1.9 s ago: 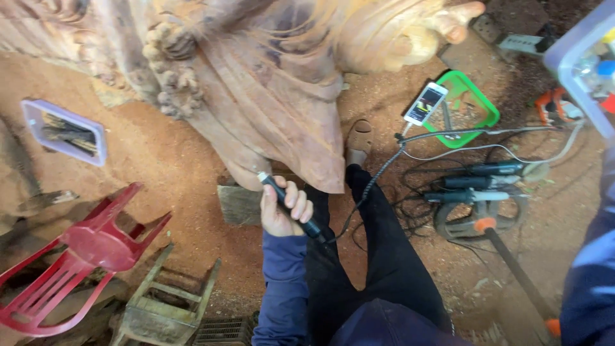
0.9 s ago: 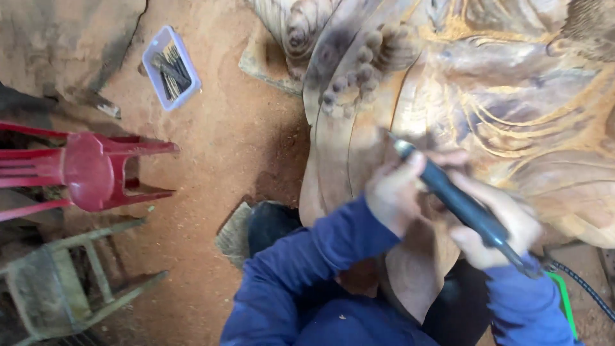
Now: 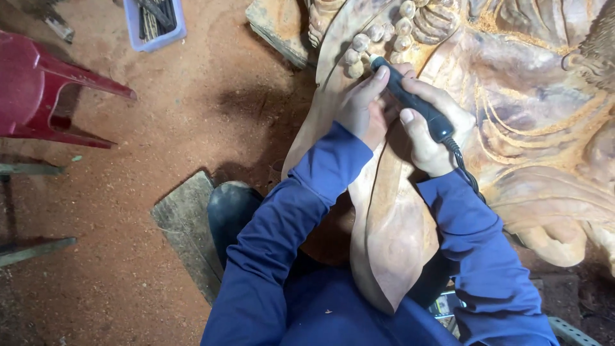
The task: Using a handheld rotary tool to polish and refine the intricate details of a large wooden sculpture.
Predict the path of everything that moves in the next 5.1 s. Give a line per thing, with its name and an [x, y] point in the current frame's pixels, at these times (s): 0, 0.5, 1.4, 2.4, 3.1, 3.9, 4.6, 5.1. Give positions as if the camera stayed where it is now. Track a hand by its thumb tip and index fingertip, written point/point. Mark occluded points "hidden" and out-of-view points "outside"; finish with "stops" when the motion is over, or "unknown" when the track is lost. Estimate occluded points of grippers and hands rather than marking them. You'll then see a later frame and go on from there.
black corded rotary carving tool: [413, 101] [407, 103] [404, 104] [389, 121] [377, 127] [408, 119] [405, 105] [410, 106]
left hand: [383, 64]/[401, 60] [382, 64]/[402, 62] [376, 65]/[401, 61] [372, 77]/[397, 70] [367, 86]/[392, 77] [387, 66]/[417, 66] [391, 55]/[416, 54] [394, 66]/[421, 60]
right hand: [405, 109]/[408, 84] [395, 111]/[399, 86] [391, 112]/[396, 85] [366, 127]/[372, 102] [352, 135]/[361, 106] [388, 124]/[398, 97] [384, 109]/[391, 84] [390, 110]/[398, 85]

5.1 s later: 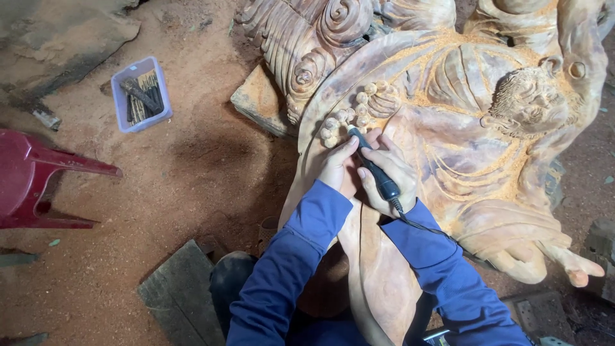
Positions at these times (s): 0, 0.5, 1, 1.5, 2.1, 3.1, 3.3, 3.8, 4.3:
black corded rotary carving tool: [374, 164] [381, 167] [389, 160] [396, 152] [385, 150] [386, 147] [386, 142] [390, 136] [393, 130]
left hand: [356, 135]/[376, 129] [364, 137]/[378, 132] [360, 141]/[370, 142] [370, 131]/[380, 135] [359, 130]/[373, 136] [361, 130]/[373, 132] [360, 131]/[373, 129] [359, 130]/[370, 129] [363, 129]/[375, 128]
right hand: [359, 170]/[362, 151] [367, 172]/[369, 155] [347, 149]/[351, 137] [363, 132]/[369, 123] [354, 131]/[360, 123] [349, 129]/[356, 122] [348, 129]/[357, 123] [360, 125]/[365, 124] [358, 120]/[363, 121]

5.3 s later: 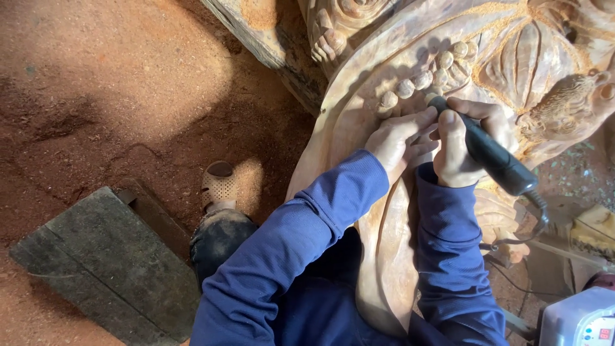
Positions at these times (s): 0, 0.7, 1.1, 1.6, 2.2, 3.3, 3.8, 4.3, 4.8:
black corded rotary carving tool: [480, 145] [419, 150] [424, 153] [432, 155] [442, 160] [432, 163] [397, 144] [394, 148] [404, 150]
left hand: [431, 111]/[441, 109] [403, 110]/[429, 119] [412, 114]/[432, 119] [421, 115]/[443, 120] [427, 116]/[445, 120] [416, 108]/[432, 113] [383, 101]/[412, 107] [379, 105]/[409, 112] [394, 104]/[426, 114]
right hand: [454, 112]/[457, 103] [413, 164]/[419, 147] [422, 163]/[426, 145] [438, 166]/[438, 145] [450, 171]/[451, 153] [453, 176]/[462, 153] [421, 156]/[434, 139] stops

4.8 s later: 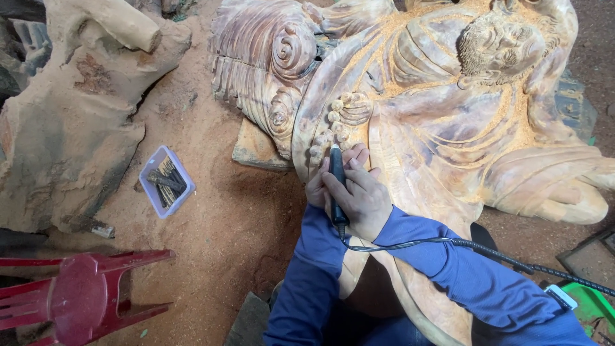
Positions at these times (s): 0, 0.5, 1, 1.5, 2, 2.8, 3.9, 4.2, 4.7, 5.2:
black corded rotary carving tool: [337, 185] [331, 188] [333, 187] [338, 185] [337, 185] [399, 234] [310, 178] stops
left hand: [328, 158]/[356, 147] [326, 164]/[351, 152] [325, 164]/[349, 153] [325, 161]/[351, 148] [324, 160]/[352, 147] [378, 199]/[383, 192] [317, 151]/[316, 155] [315, 148]/[313, 154] [317, 152]/[325, 153] [318, 152]/[317, 157]
right hand: [327, 192]/[325, 178] [324, 190]/[324, 177] [326, 190]/[327, 177] [328, 189]/[327, 176] [327, 189]/[324, 176] [370, 237]/[368, 206] [296, 170]/[300, 159] [294, 166]/[299, 155] [294, 162]/[301, 152] [291, 159]/[297, 151]

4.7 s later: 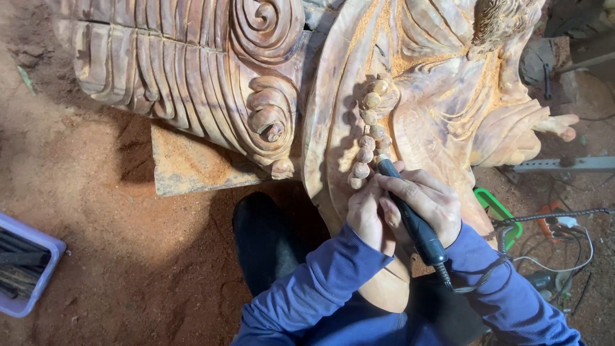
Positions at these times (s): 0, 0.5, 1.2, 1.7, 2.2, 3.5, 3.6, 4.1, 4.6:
black corded rotary carving tool: [410, 211] [411, 212] [422, 212] [441, 210] [450, 203] [444, 208] [442, 210] [446, 213] [480, 216]
left hand: [382, 171]/[404, 173] [382, 171]/[397, 182] [393, 180]/[404, 171] [400, 176]/[409, 173] [410, 175]/[413, 169] [397, 171]/[406, 175] [398, 172]/[408, 174] [404, 175]/[413, 172] [428, 193]/[430, 173]
right hand: [383, 201]/[378, 182] [380, 200]/[373, 183] [386, 210]/[379, 193] [411, 207]/[403, 189] [421, 203]/[413, 186] [414, 206]/[406, 190] [412, 206]/[402, 190] [421, 216]/[410, 195] [484, 239]/[464, 202]

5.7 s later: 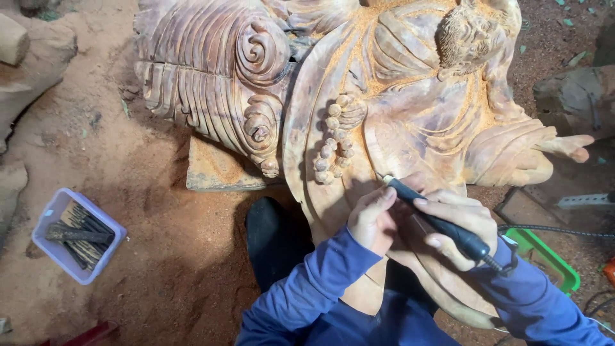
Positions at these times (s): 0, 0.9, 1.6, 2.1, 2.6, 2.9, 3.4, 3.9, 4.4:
black corded rotary carving tool: [436, 218] [409, 170] [375, 147] [377, 149] [375, 148] [377, 148] [375, 149] [373, 148] [366, 147]
left hand: [400, 187]/[415, 177] [387, 148]/[397, 141] [361, 122]/[376, 143] [361, 131]/[372, 142] [362, 128]/[375, 139] [357, 125]/[375, 125] [358, 136]/[372, 131] [357, 137]/[372, 132] [351, 143]/[367, 130]
right hand: [426, 240]/[413, 203] [413, 185]/[402, 147] [369, 159]/[354, 132] [373, 161]/[358, 134] [375, 162]/[362, 135] [372, 162]/[360, 134] [377, 162]/[362, 135] [376, 164]/[364, 135] [377, 165]/[364, 129]

